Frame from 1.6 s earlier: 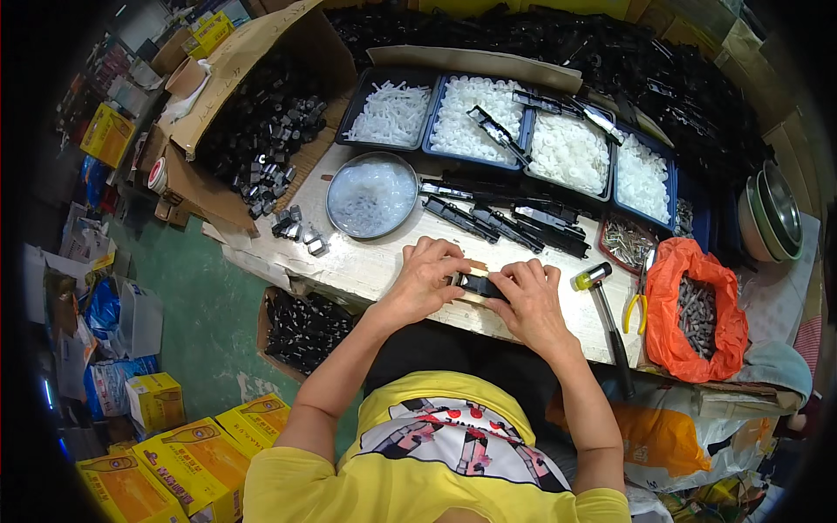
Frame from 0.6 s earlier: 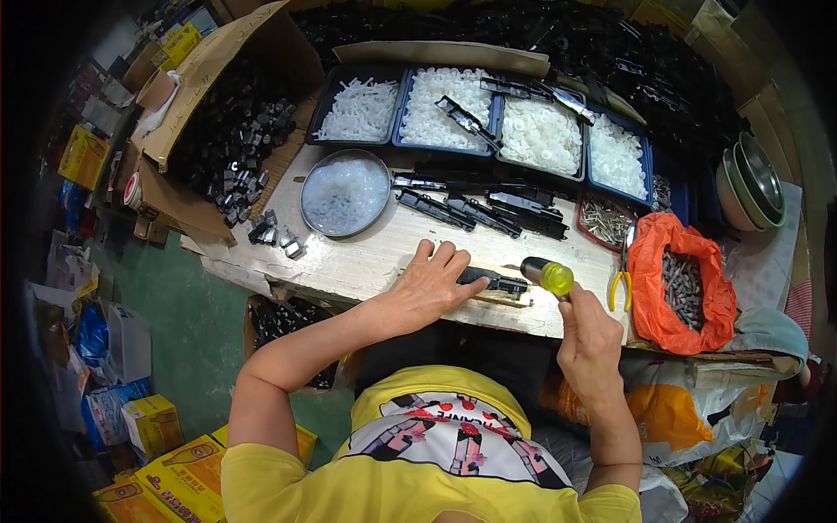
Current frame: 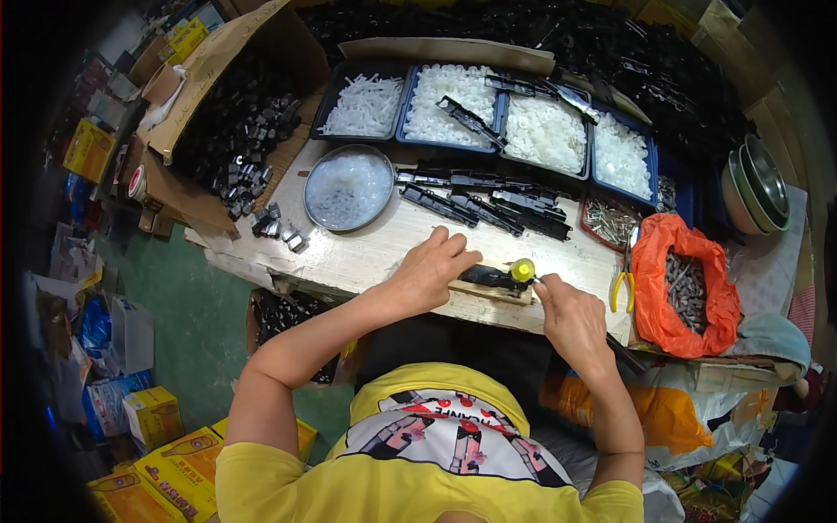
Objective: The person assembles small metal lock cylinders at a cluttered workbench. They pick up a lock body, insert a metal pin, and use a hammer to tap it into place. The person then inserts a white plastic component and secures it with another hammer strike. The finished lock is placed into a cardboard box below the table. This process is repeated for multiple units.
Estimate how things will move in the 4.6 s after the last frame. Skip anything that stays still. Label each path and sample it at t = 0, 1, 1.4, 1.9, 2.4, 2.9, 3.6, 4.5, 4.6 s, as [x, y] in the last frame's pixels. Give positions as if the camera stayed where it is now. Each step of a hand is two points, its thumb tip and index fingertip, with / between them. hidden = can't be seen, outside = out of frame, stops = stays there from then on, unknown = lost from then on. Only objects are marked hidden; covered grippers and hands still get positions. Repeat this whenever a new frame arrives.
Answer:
yellow-faced mallet with black handle: [543, 284] [509, 256] [578, 292] [585, 308] stops
yellow-handled pliers: [625, 275] [625, 275] [625, 275] [623, 274] [498, 302] [489, 314] [562, 280] [625, 255] [625, 255]
long black lock body: [487, 276] [475, 275] [497, 281] [453, 271] [448, 286] [425, 325] [316, 342] hidden hidden
left hand: [445, 276]/[476, 257] [435, 292]/[427, 245] [486, 291]/[499, 269] [456, 238]/[465, 225] [464, 289]/[460, 267] [450, 296]/[461, 301] [337, 350]/[335, 346] [289, 335]/[280, 328] [283, 329]/[274, 323]
right hand: [540, 289]/[549, 292] [510, 259]/[520, 265] [577, 294]/[584, 292] [614, 282]/[621, 284] [489, 315]/[502, 307] [488, 330]/[500, 322] [561, 288]/[568, 286] [615, 266]/[620, 258] [608, 262]/[612, 252]

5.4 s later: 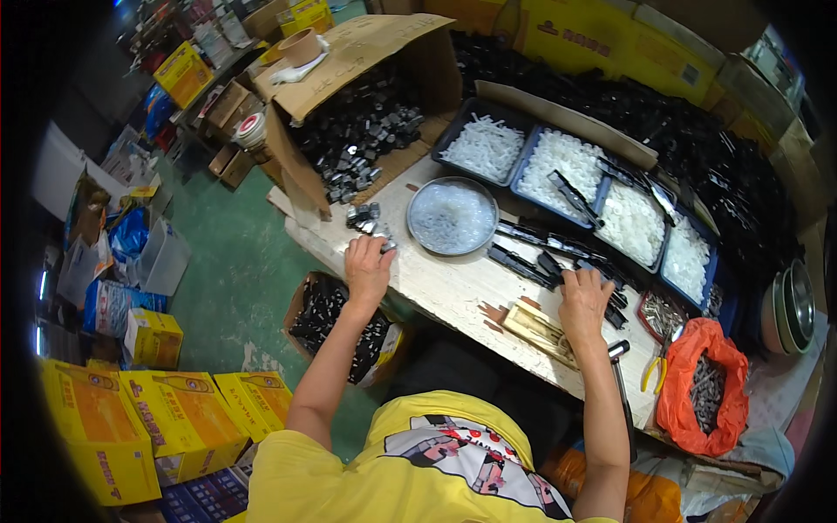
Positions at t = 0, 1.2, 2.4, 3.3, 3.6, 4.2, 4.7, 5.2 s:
long black lock body: [557, 271] [531, 321] [557, 333] stops
small shiny metal cap: [386, 245] [506, 311] [524, 318] stops
small white plastic wheel: hidden hidden hidden [547, 175] [578, 256] [566, 316] [560, 309] [550, 315]
small metal pin: hidden hidden hidden hidden [626, 313] [576, 318] [567, 309] [555, 317]
left hand: [392, 256]/[384, 244] [508, 324]/[514, 306] [537, 235]/[531, 227] [545, 180]/[550, 172] [576, 257]/[578, 248] [560, 316]/[567, 306] [552, 318]/[561, 306] [542, 314]/[547, 302]
right hand: [570, 289]/[566, 278] [552, 341]/[545, 335] [644, 322]/[646, 319] [660, 317]/[662, 314] [627, 321]/[629, 316] [584, 326]/[580, 317] [571, 321]/[573, 310] [557, 321]/[562, 320]

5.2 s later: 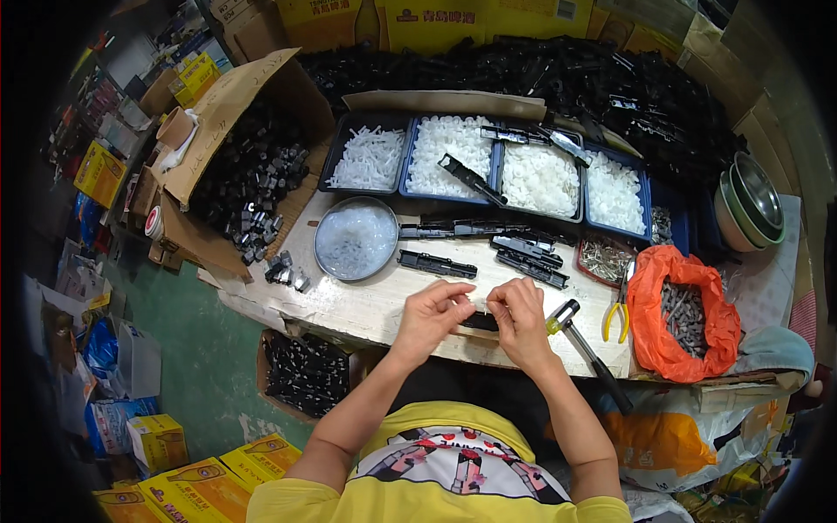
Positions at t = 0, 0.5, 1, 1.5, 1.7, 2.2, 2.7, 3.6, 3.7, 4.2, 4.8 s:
small white plastic wheel: hidden hidden hidden hidden hidden [524, 160] [510, 323] [486, 315] [482, 314] [474, 319] hidden
small metal pin: [485, 303] [469, 307] hidden hidden hidden hidden hidden hidden hidden hidden hidden
small metal pin: hidden hidden hidden hidden hidden hidden [516, 315] [489, 316] [487, 315] [478, 320] hidden
left hand: [470, 306]/[472, 291] [460, 314]/[464, 301] [465, 319]/[465, 303] [524, 191]/[518, 185] [516, 180]/[518, 176] [522, 171]/[522, 161] [501, 322]/[507, 316] [476, 319]/[482, 311] [470, 319]/[475, 307] [473, 332]/[477, 313] [579, 254]/[575, 244]
right hand: [489, 306]/[492, 304] [480, 322]/[474, 314] [497, 318]/[491, 311] [604, 272]/[604, 266] [603, 270]/[600, 266] [603, 266]/[602, 260] [526, 321]/[525, 314] [496, 325]/[497, 319] [496, 325]/[496, 320] [492, 328]/[487, 322] [600, 280]/[602, 275]

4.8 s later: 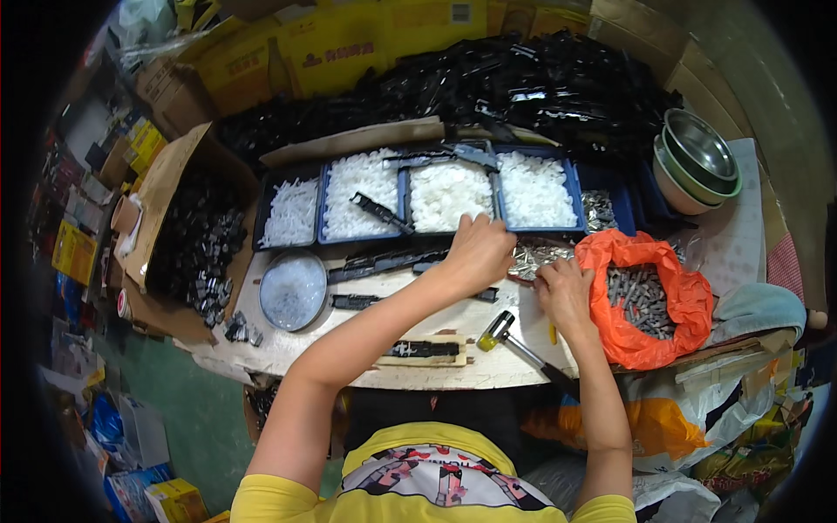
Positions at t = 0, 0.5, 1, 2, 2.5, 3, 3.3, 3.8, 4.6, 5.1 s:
small white plastic wheel: hidden hidden [468, 298] [429, 342] [429, 348] [407, 347] hidden hidden hidden hidden
small metal pin: hidden hidden [492, 297] [433, 338] [431, 347] hidden hidden hidden hidden hidden
left hand: [507, 263]/[502, 253] [536, 205]/[532, 200] [460, 291]/[471, 287] [419, 345]/[424, 331] [426, 355]/[422, 341] [411, 352]/[409, 341] [414, 353]/[411, 348] [417, 354]/[413, 347] [314, 225]/[307, 217] [306, 203]/[303, 200]
right hand: [540, 282]/[542, 277] [538, 274]/[532, 266] [503, 304]/[501, 298] [444, 337]/[439, 335] [439, 346]/[435, 343] [440, 352]/[440, 348] [431, 351]/[435, 351] [465, 332]/[464, 331] [646, 300]/[651, 285] [648, 303]/[650, 290]

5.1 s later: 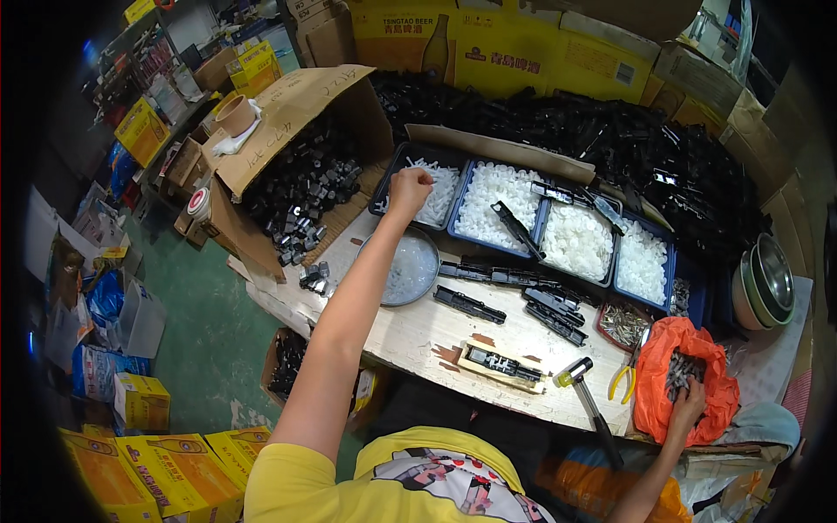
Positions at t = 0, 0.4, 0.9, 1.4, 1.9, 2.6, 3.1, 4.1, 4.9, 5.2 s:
thin white plastic rod: [430, 182] [449, 196] [420, 176] [371, 272] [382, 262] [423, 299] [474, 338] [481, 351] [472, 344] [473, 347]
small gray cylinder: hidden hidden hidden hidden hidden [564, 373] [541, 369] [495, 359] [523, 370] [529, 371]
left hand: [432, 186]/[429, 182] [444, 203]/[443, 196] [424, 180]/[429, 179] [367, 278]/[370, 269] [373, 272]/[378, 268] [416, 299]/[419, 294] [471, 339]/[473, 334] [475, 356]/[480, 353] [470, 348]/[472, 345] [468, 349]/[470, 343]
right hand: [684, 391]/[690, 381] [681, 394]/[688, 384] [689, 381]/[691, 382] [689, 377]/[690, 378] [690, 380]/[691, 379] [559, 372]/[566, 359] unknown

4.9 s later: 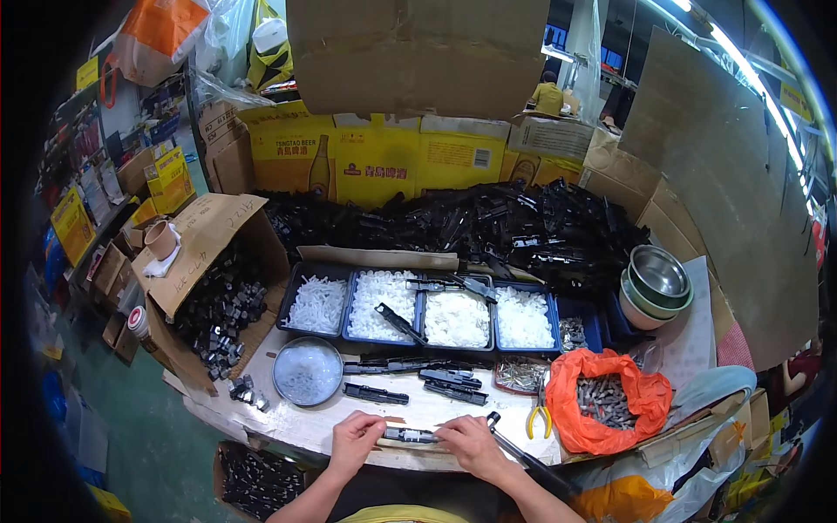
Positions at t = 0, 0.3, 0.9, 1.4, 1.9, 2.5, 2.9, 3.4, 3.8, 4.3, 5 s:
small gray cylinder: [435, 435] [443, 435] [442, 438] [443, 438] [447, 437] [453, 435] [454, 434] [456, 433] [451, 436] [445, 436] [440, 438]
left hand: [385, 428]/[386, 425] [385, 429]/[385, 424] [390, 434]/[389, 429] [389, 436]/[388, 430] [391, 436]/[389, 429] [394, 435]/[397, 424] [392, 436]/[395, 423] [407, 441]/[404, 429] [420, 442]/[418, 425] [420, 443]/[419, 425] [421, 442]/[419, 436]
right hand: [444, 446]/[436, 437] [453, 445]/[446, 436] [452, 448]/[446, 439] [452, 448]/[445, 439] [455, 447]/[450, 437] [459, 438]/[457, 429] [473, 439]/[462, 430] [469, 439]/[462, 431] [467, 442]/[459, 432] [462, 442]/[452, 431] [457, 443]/[447, 432]

